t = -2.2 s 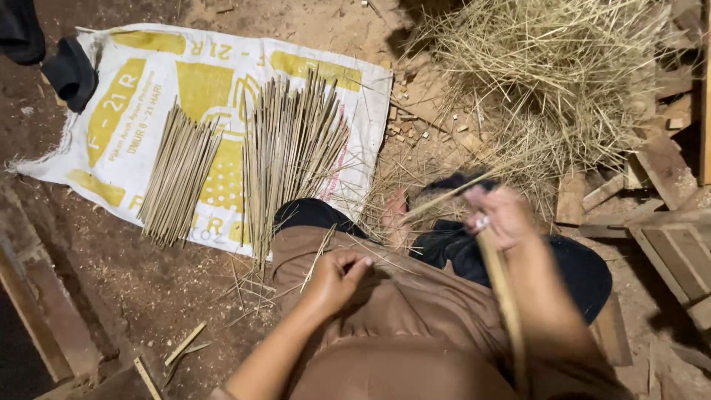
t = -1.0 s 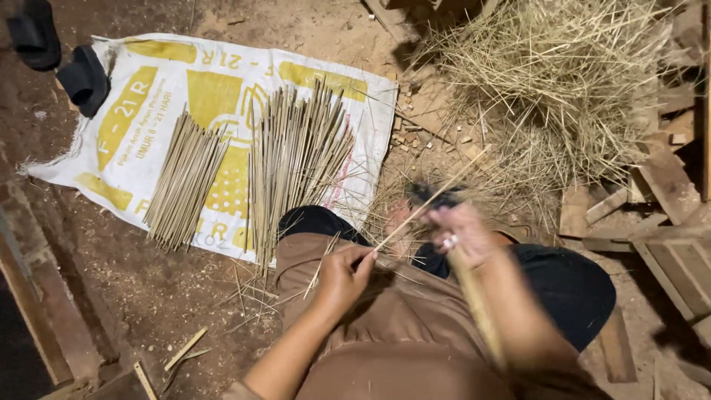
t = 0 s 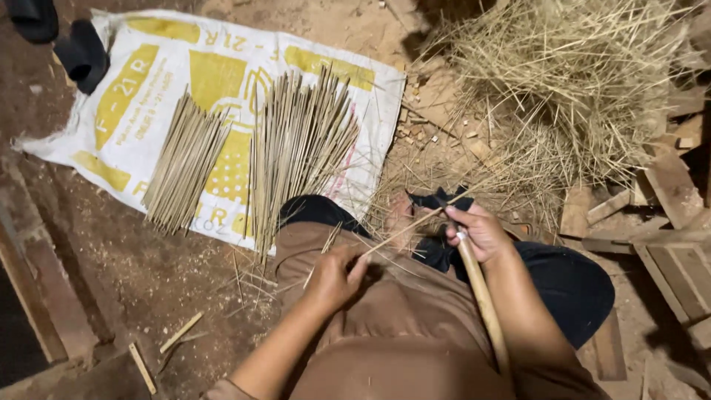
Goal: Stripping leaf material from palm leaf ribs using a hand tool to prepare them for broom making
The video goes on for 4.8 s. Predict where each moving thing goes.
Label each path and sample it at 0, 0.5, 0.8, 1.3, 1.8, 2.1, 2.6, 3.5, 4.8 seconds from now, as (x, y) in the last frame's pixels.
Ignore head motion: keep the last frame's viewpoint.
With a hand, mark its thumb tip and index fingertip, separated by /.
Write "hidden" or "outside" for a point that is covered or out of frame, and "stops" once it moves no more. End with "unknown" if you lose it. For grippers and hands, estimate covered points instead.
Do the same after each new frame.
knife with long wooden handle: (479, 283) (512, 283) (452, 295) (496, 253) (350, 192) (310, 166) (379, 183) (465, 267) (519, 301)
thin palm rib: (420, 220) (424, 207) (426, 204) (354, 227) (258, 200) (212, 180) (213, 171) hidden hidden
thin palm rib: hidden hidden hidden hidden hidden hidden hidden (230, 137) (442, 227)
left hand: (366, 263)/(365, 259) (373, 252)/(376, 253) (375, 248)/(377, 248) (300, 271)/(309, 270) (219, 248)/(218, 242) (188, 234)/(191, 236) (182, 210)/(193, 210) (241, 156)/(240, 149) (385, 266)/(387, 262)
right hand: (447, 211)/(447, 207) (487, 182)/(493, 180) (405, 231)/(403, 227) (476, 163)/(464, 163) (297, 157)/(297, 156) (257, 124)/(259, 123) (354, 165)/(357, 173) (441, 219)/(455, 221) (498, 200)/(499, 199)

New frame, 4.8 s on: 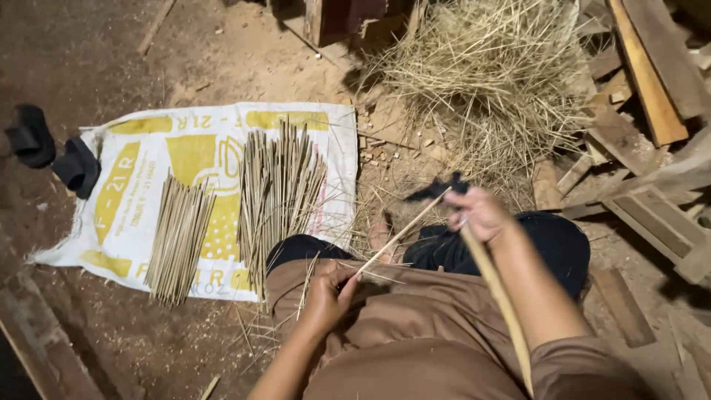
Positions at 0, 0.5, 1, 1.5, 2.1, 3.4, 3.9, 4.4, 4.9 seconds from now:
knife with long wooden handle: (494, 283) (485, 294) (475, 295) (459, 297) (474, 289) (476, 282) (486, 276) (469, 275) (458, 277)
thin palm rib: (402, 232) (406, 226) (407, 223) (406, 220) (403, 219) (393, 222) (395, 221) (390, 223) (369, 235)
left hand: (359, 281)/(361, 277) (371, 274)/(372, 271) (367, 269)/(370, 271) (370, 268)/(371, 268) (367, 267)/(366, 266) (353, 266)/(352, 264) (351, 262)/(349, 264) (347, 262)/(345, 266) (341, 262)/(337, 270)
right hand: (448, 195)/(449, 193) (422, 199)/(432, 208) (411, 218)/(424, 223) (397, 230)/(406, 239) (415, 211)/(421, 212) (428, 200)/(433, 207) (442, 189)/(438, 192) (423, 197)/(429, 198) (408, 214)/(408, 214)

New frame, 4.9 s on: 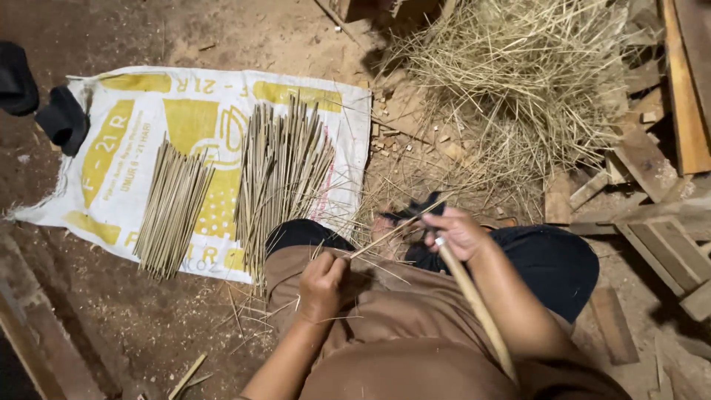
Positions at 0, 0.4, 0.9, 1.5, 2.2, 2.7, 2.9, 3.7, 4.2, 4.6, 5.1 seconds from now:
knife with long wooden handle: (469, 290) (439, 303) (479, 299) (486, 301) (502, 305) (472, 304) (511, 293) (493, 303) (499, 299) (469, 315) (438, 313)
thin palm rib: (383, 238) (343, 287) (364, 282) (304, 267) (414, 236) (419, 228) (416, 236) (414, 243) (418, 240) (411, 243) (416, 238)
left hand: (351, 263)/(346, 271) (376, 264)/(371, 261) (380, 274)/(377, 275) (304, 262)/(308, 259) (360, 282)/(357, 256) (371, 272)/(369, 267) (363, 280)/(364, 275) (371, 287)/(371, 286) (370, 290)/(371, 288) (371, 290)/(373, 281) (374, 286)/(376, 280)
right hand: (424, 218)/(424, 217) (384, 247)/(389, 247) (438, 218)/(439, 216) (455, 222)/(443, 227) (464, 219)/(467, 220) (424, 229)/(431, 230) (478, 191)/(480, 189) (448, 210)/(454, 210) (455, 208)/(454, 203) (424, 239)/(429, 241) (392, 269)/(389, 266)

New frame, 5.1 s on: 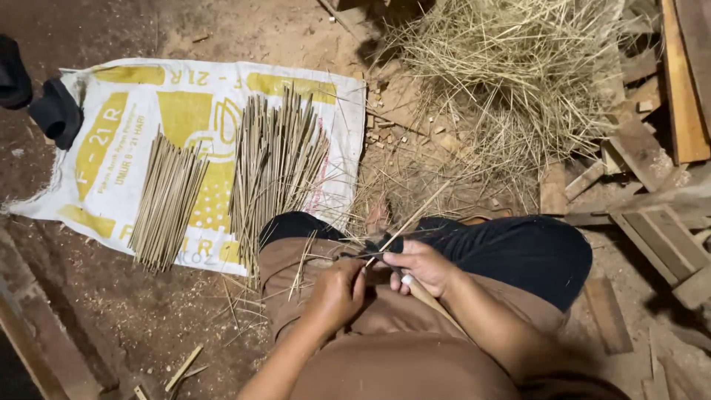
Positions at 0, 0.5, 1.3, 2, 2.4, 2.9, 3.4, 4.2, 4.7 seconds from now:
knife with long wooden handle: (429, 300) (440, 301) (439, 304) (471, 276) (457, 281) (444, 290) (427, 293) (478, 278) (459, 286)
thin palm rib: (407, 224) (400, 224) (394, 228) (361, 261) (351, 262) (342, 270) (343, 270) (339, 257) (379, 243)
left hand: (364, 273)/(367, 267) (352, 277)/(367, 262) (353, 274)/(373, 269) (358, 265)/(363, 267) (356, 264)/(354, 265) (359, 264)/(352, 266) (361, 261)/(354, 263) (342, 257)/(335, 261) (370, 267)/(370, 237)
right hand: (383, 256)/(381, 254) (390, 240)/(397, 241) (386, 248)/(394, 245) (434, 191)/(437, 194) (412, 207)/(413, 204) (396, 224)/(404, 221) (378, 244)/(390, 242) (447, 201)/(437, 199) (413, 202)/(412, 199)

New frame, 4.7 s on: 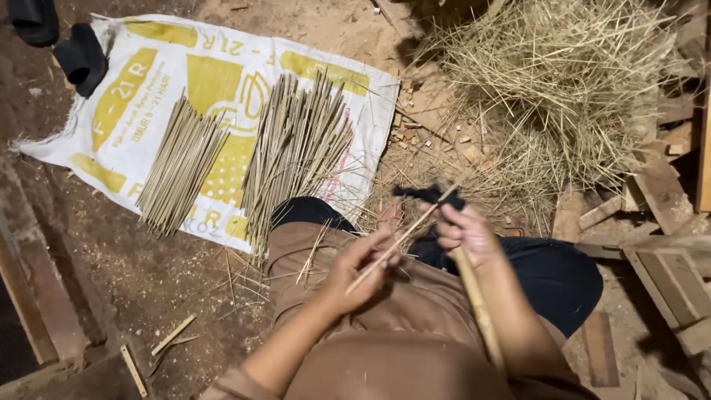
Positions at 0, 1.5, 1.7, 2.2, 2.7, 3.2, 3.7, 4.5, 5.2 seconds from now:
knife with long wooden handle: (474, 293) (426, 294) (466, 283) (423, 288) (458, 258) (347, 198) (313, 175) (421, 234) (456, 284)
thin palm rib: (403, 238) (403, 204) (405, 213) (401, 202) (340, 227) (249, 202) (213, 181) hidden hidden
left hand: (391, 260)/(395, 230) (368, 247)/(366, 248) (351, 258)/(351, 257) (358, 247)/(354, 243) (286, 274)/(288, 271) (213, 252)/(215, 247) (190, 223)/(196, 221) (243, 172)/(250, 178) (362, 251)/(359, 240)
right hand: (441, 203)/(440, 200) (379, 238)/(380, 234) (423, 209)/(423, 204) (373, 231)/(374, 227) (419, 182)/(422, 184) (292, 161)/(293, 161) (256, 141)/(255, 140) (398, 206)/(388, 216) (417, 205)/(417, 202)

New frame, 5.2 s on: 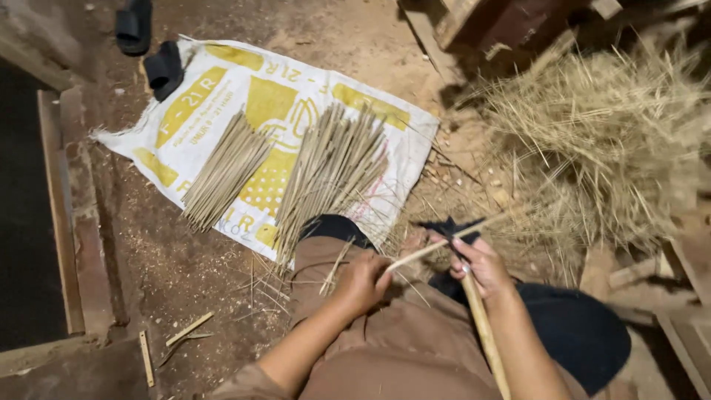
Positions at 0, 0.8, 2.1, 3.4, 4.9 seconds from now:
knife with long wooden handle: (481, 322) (467, 345) (449, 330) (511, 344) (526, 350)
left hand: (392, 275)/(389, 265) (407, 281)/(408, 279) (405, 275)/(408, 272) (398, 269)/(401, 265) (394, 282)/(393, 280)
right hand: (450, 239)/(450, 236) (428, 263)/(432, 270) (414, 265)/(422, 270) (495, 243)/(501, 254) (514, 237)/(522, 243)

